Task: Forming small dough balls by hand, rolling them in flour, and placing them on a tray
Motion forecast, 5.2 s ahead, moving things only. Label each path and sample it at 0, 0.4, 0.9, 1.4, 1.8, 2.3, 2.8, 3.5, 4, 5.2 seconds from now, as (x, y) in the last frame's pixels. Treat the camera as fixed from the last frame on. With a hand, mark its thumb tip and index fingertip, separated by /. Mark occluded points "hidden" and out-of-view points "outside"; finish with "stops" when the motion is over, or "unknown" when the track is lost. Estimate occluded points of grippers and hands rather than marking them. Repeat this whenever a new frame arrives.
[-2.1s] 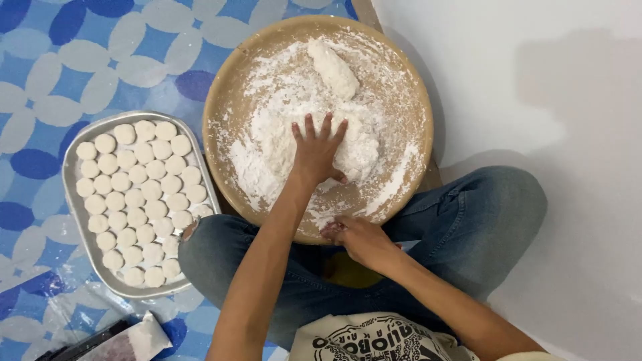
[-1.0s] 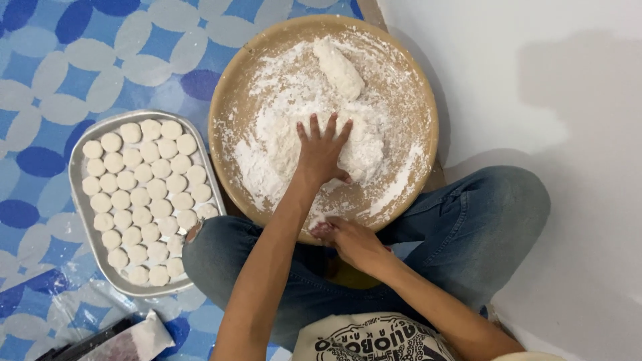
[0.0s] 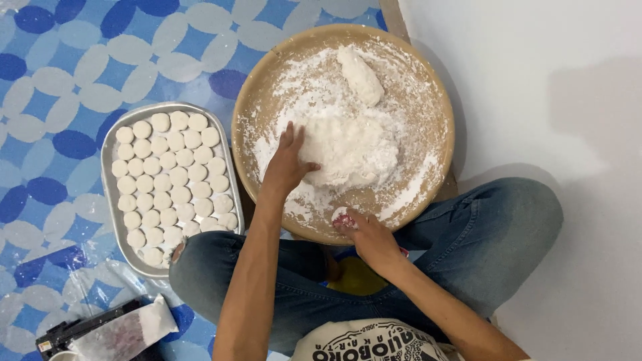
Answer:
red plastic spoon: (344, 221) (329, 215) (344, 214) (341, 212) (379, 175) (416, 97) (380, 192) (371, 213) (372, 222) (370, 225)
left hand: (320, 169)/(303, 129) (310, 166)/(291, 133) (310, 168)/(288, 139) (313, 169)/(292, 140) (310, 159)/(284, 131) (312, 159)/(292, 135) (342, 164)/(312, 120) stops
right hand: (356, 236)/(343, 230) (339, 230)/(327, 223) (353, 235)/(343, 223) (347, 231)/(343, 216) (388, 199)/(372, 178) (431, 106)/(430, 86) (399, 200)/(379, 184) (378, 226)/(368, 216) (375, 240)/(367, 230) (376, 240)/(363, 233)

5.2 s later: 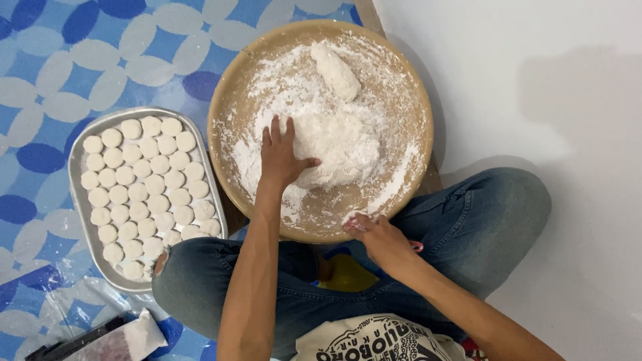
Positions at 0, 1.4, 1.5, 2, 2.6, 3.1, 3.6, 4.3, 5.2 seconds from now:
red plastic spoon: (355, 224) (379, 220) (378, 218) (372, 218) (363, 222) (358, 223) (362, 225) (356, 233) (330, 234)
left hand: (320, 162)/(289, 120) (320, 162)/(287, 119) (321, 163)/(289, 119) (322, 164)/(289, 120) (321, 163)/(288, 119) (321, 161)/(288, 118) (321, 162)/(288, 119) (320, 161)/(287, 117) (322, 154)/(276, 105)
right hand: (362, 238)/(348, 232) (387, 228)/(374, 227) (379, 230)/(378, 232) (373, 229)/(373, 231) (364, 230)/(370, 239) (361, 228)/(353, 228) (365, 232)/(354, 232) (358, 236)/(355, 237) (336, 240)/(327, 241)

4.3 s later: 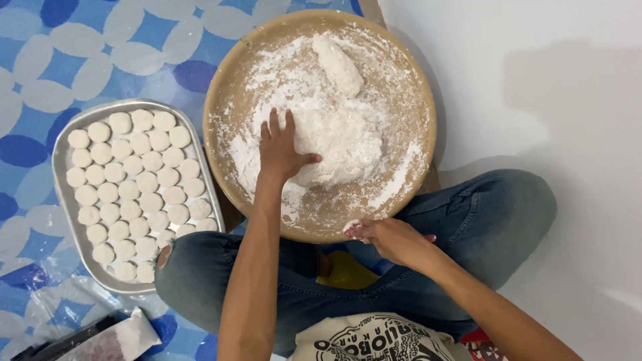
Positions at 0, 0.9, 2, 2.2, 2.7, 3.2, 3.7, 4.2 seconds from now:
red plastic spoon: (356, 232) (332, 233) (307, 224) (304, 227) (294, 227) (299, 221) (324, 214) (336, 218)
left hand: (321, 159)/(287, 113) (324, 153)/(276, 100) (250, 209)/(247, 210) (238, 211)/(247, 212) (236, 203)/(247, 205) (235, 203)/(247, 205) (239, 202)/(249, 202) (236, 203)/(242, 206)
right hand: (359, 235)/(355, 235) (338, 241)/(328, 242) (322, 238)/(307, 236) (315, 243)/(303, 236) (303, 238)/(294, 232) (311, 236)/(297, 229) (333, 235)/(318, 225) (342, 244)/(329, 234)

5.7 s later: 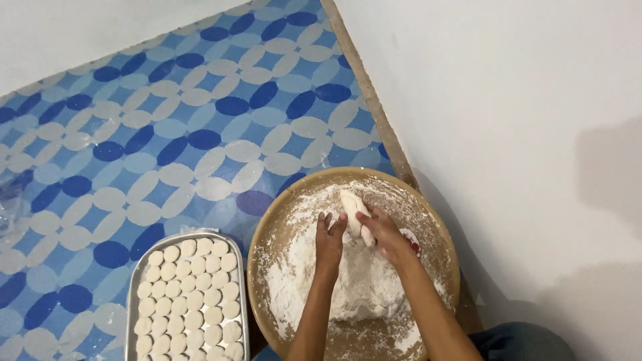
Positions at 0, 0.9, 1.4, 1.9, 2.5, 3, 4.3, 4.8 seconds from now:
elongated dough lump: (356, 215) (341, 281) (351, 241) (342, 270) (315, 260) (343, 262) (356, 237) (348, 235)
small dough ball: hidden hidden hidden hidden (413, 211) (403, 229) (383, 320) (370, 332)
left hand: (346, 212)/(322, 214) (364, 278)/(347, 263) (366, 247)/(357, 244) (351, 246)/(356, 254) (328, 228)/(334, 243) (349, 234)/(349, 253) (353, 262)/(347, 234) (353, 339)/(364, 328)
right hand: (353, 215)/(361, 204) (352, 269)/(347, 233) (372, 230)/(372, 217) (365, 263)/(361, 237) (407, 217)/(404, 201) (371, 251)/(365, 214) (387, 319)/(382, 315) (388, 349)/(370, 335)

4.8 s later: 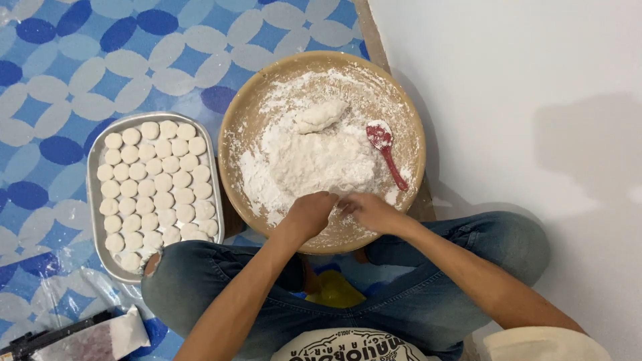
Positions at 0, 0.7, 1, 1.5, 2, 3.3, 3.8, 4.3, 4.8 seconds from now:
small dough ball: (338, 206) hidden hidden hidden hidden (344, 227) (346, 220) (345, 222) (343, 225)
left hand: (322, 214)/(332, 206) (381, 251)/(364, 217) (349, 241)/(350, 224) (322, 231)/(326, 216) (321, 230)/(325, 216) (331, 215)/(333, 208) (327, 218)/(326, 219) (341, 232)/(346, 210) (322, 220)/(332, 208)
right hand: (353, 215)/(337, 207) (387, 197)/(377, 188) (370, 222)/(362, 207) (331, 243)/(329, 224) (349, 234)/(366, 209) (355, 225)/(356, 226) (346, 241)/(347, 214) (351, 241)/(351, 223) (340, 247)/(343, 237)

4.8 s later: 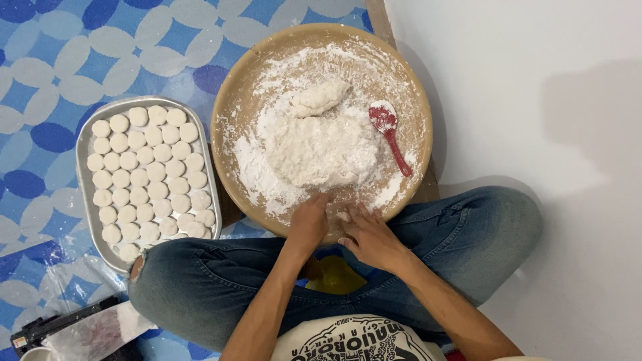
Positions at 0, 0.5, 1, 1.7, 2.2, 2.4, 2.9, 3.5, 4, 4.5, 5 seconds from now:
small dough ball: (343, 216) hidden hidden hidden (330, 220) (333, 218) (339, 212) hidden hidden (344, 200) (345, 206)
left hand: (321, 210)/(332, 197) (346, 229)/(354, 200) (323, 221)/(335, 196) (336, 232)/(347, 212) (320, 231)/(326, 213) (315, 226)/(314, 214) (318, 235)/(325, 214) (344, 236)/(352, 217) (346, 216)/(349, 208) (346, 195)/(348, 191) (347, 198)/(350, 192)
right hand: (340, 238)/(343, 227) (354, 228)/(349, 211) (352, 230)/(354, 213) (350, 225)/(348, 204) (342, 223)/(342, 218) (327, 244)/(327, 238) (344, 225)/(346, 206) (356, 225)/(347, 218) (362, 208)/(358, 194) (344, 212)/(339, 189) (342, 217)/(339, 193)

